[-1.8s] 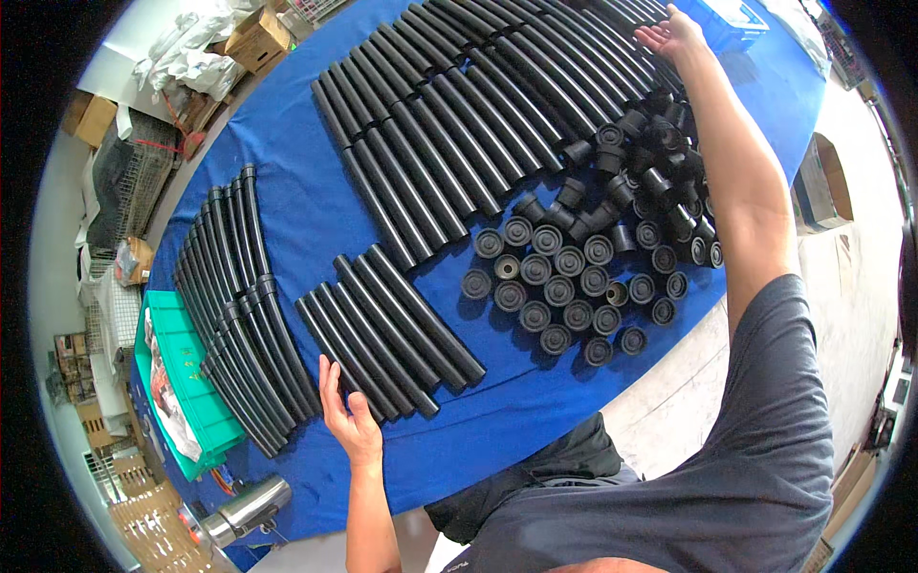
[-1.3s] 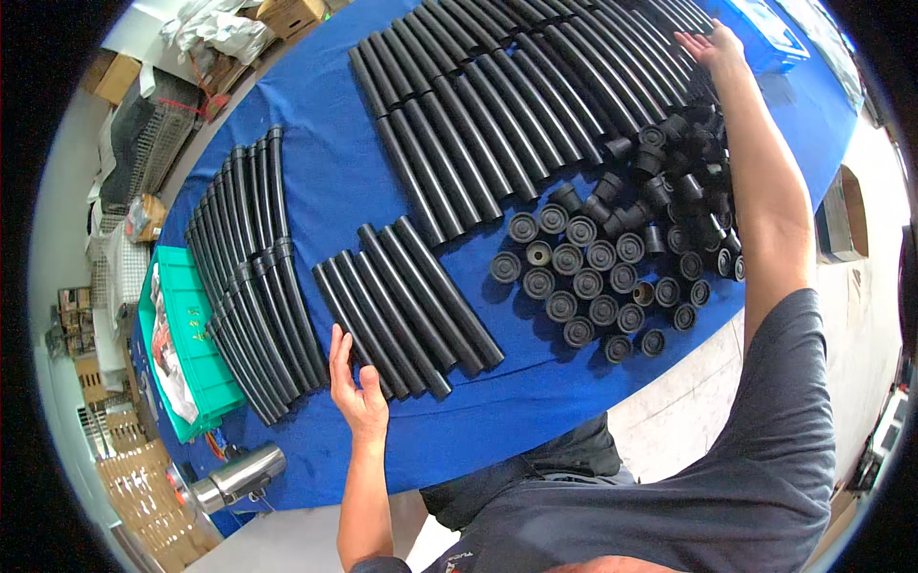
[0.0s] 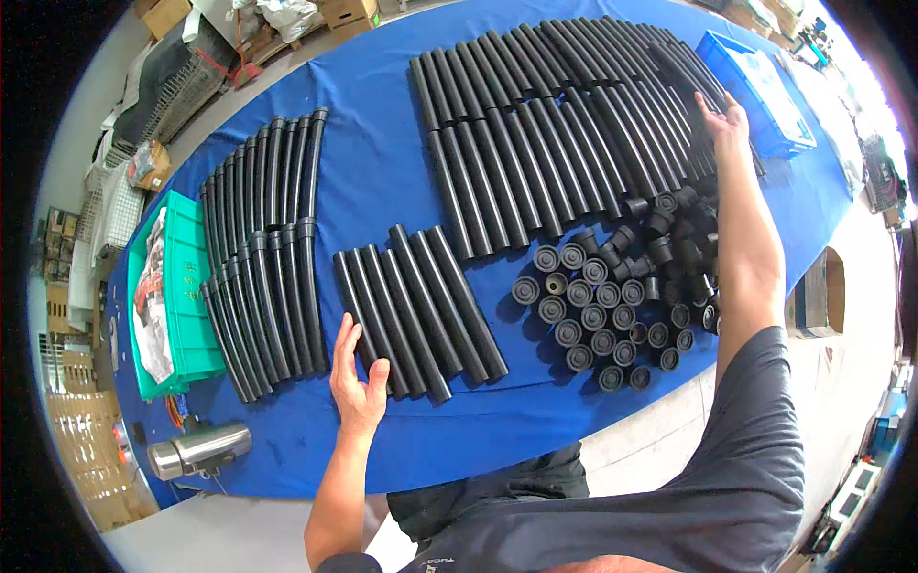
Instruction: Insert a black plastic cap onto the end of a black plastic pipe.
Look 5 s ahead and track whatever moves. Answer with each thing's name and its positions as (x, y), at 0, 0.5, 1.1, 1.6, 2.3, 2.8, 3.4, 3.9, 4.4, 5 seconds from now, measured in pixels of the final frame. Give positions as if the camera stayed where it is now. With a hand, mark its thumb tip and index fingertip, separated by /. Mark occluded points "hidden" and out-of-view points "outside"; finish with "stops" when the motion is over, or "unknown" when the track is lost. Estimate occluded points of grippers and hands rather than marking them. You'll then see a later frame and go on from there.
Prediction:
bunch of black plastic pipes: (687, 76) (683, 50) (538, 88) (510, 97) (551, 86) (557, 94) (568, 104) stops
right hand: (725, 96)/(717, 95) (726, 82)/(721, 83) (596, 122)/(588, 128) (567, 124)/(562, 141) (593, 117)/(587, 134) (592, 136)/(590, 135) (681, 120)/(665, 118) (758, 110)/(743, 128) (747, 108)/(737, 120) (744, 106)/(733, 114)

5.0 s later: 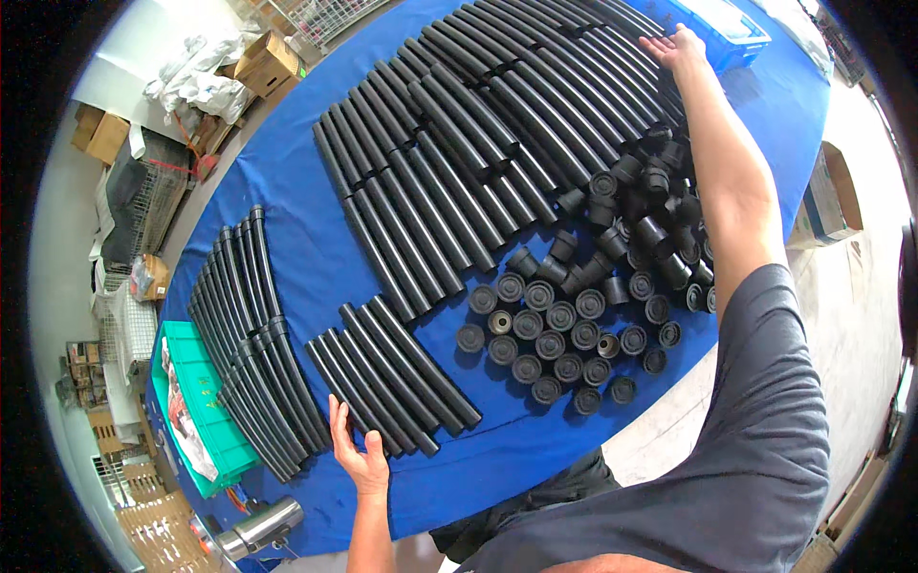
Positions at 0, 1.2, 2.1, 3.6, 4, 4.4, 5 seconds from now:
bunch of black plastic pipes: (625, 17) (610, 8) outside (375, 178) (350, 219) (329, 326) (329, 326)
right hand: (677, 24)/(670, 37) (666, 18)/(653, 21) (603, 5)/(591, 4) (461, 153)/(465, 153) (461, 166)/(472, 161) (467, 188)/(474, 173) (509, 397)/(505, 379)

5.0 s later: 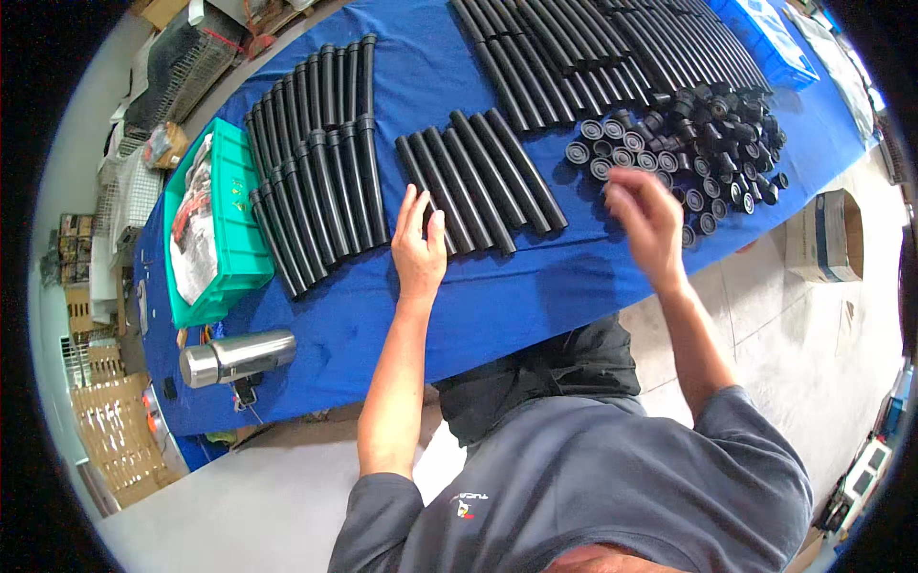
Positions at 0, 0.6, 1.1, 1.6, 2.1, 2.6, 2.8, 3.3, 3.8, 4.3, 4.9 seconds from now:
black plastic pipe: (420, 192) (422, 240) (419, 295) (399, 331) (394, 307) (400, 306) (402, 303) (400, 305) (400, 303) (400, 307) (417, 332)
black plastic cap: (577, 152) (561, 183) (545, 217) (492, 304) (495, 303) (495, 302) (494, 302) (492, 300) (493, 300) (496, 297) (498, 289)
left hand: (438, 210)/(426, 193) (439, 279)/(434, 258) (439, 324)/(429, 294) (407, 326)/(393, 314) (403, 305)/(386, 299) (427, 298)/(401, 275) (435, 297)/(415, 274) (433, 297)/(412, 276) (435, 298)/(414, 275) (424, 300)/(416, 276) (423, 339)/(409, 312)
right hand: (614, 190)/(613, 175) (581, 168)/(570, 136) (551, 234)/(551, 200) (503, 312)/(484, 284) (502, 315)/(485, 285) (499, 313)/(484, 280) (501, 314)/(487, 280) (499, 317)/(486, 283) (498, 315)/(486, 284) (500, 310)/(488, 279) (500, 303)/(493, 272)

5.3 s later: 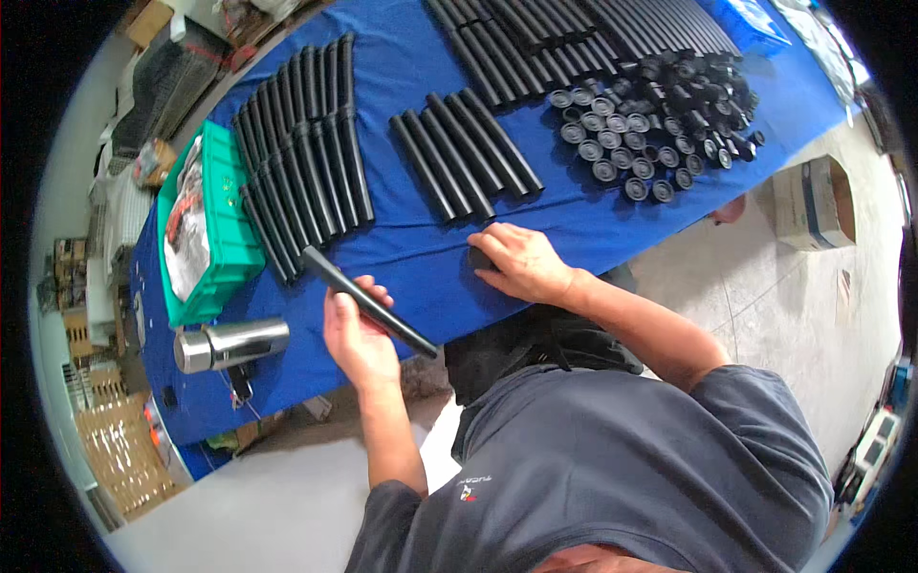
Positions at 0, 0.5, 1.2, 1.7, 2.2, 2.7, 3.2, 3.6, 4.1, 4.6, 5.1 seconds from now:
black plastic pipe: (369, 302) (399, 278) (396, 270) (397, 275) (398, 277) (399, 279) (398, 286) (444, 291) (444, 293) (437, 294) (433, 287)
black plastic cap: (479, 258) (482, 254) (482, 254) (484, 259) (504, 246) (494, 225) (544, 217) stops
left hand: (338, 295)/(340, 269) (384, 294)/(372, 268) (391, 288)/(371, 264) (391, 294)/(373, 266) (388, 296)/(373, 271) (387, 299)/(373, 271) (374, 310)/(370, 286) (436, 331)/(433, 328) (434, 312)/(429, 289) (429, 314)/(415, 284) (446, 321)/(443, 308)
right hand: (484, 272)/(476, 241) (483, 271)/(475, 241) (483, 268)/(477, 240) (487, 273)/(478, 243) (503, 258)/(499, 226) (491, 241)/(492, 209) (500, 291)/(495, 234) (469, 299)/(452, 267) (472, 300)/(452, 266) (466, 293)/(450, 266) (463, 289)/(460, 271)

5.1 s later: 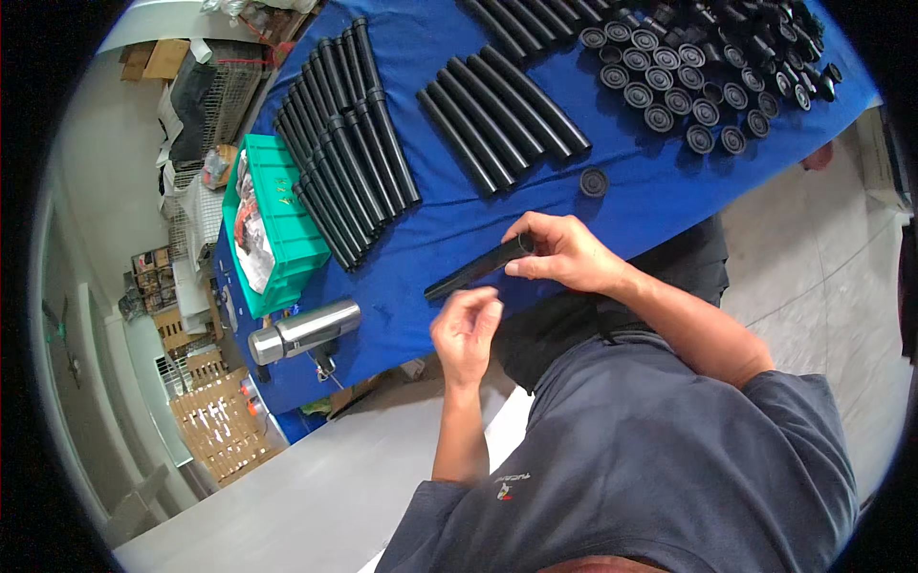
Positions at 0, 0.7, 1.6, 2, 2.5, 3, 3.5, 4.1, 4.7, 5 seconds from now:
black plastic pipe: (479, 268) (441, 252) (443, 252) (441, 251) (472, 249) (465, 244) (469, 242) (474, 241) (468, 246) (470, 248)
black plastic cap: (592, 182) (598, 175) (525, 230) (526, 231) (560, 224) (545, 221) (550, 219) (558, 215) (552, 222) (554, 223)
left hand: (494, 302)/(493, 288) (463, 245)/(462, 226) (479, 240)/(462, 228) (482, 238)/(468, 226) (466, 252)/(456, 239) (457, 247)/(448, 232) (461, 248)/(454, 234) (455, 251)/(440, 234) (453, 255)/(438, 238) (460, 260)/(446, 241)
right hand: (510, 269)/(508, 247) (603, 195)/(584, 170) (529, 245)/(515, 214) (527, 245)/(515, 215) (540, 242)/(537, 219) (529, 243)/(521, 209) (535, 241)/(530, 212) (540, 240)/(537, 214) (536, 244)/(527, 212) (539, 244)/(534, 215)

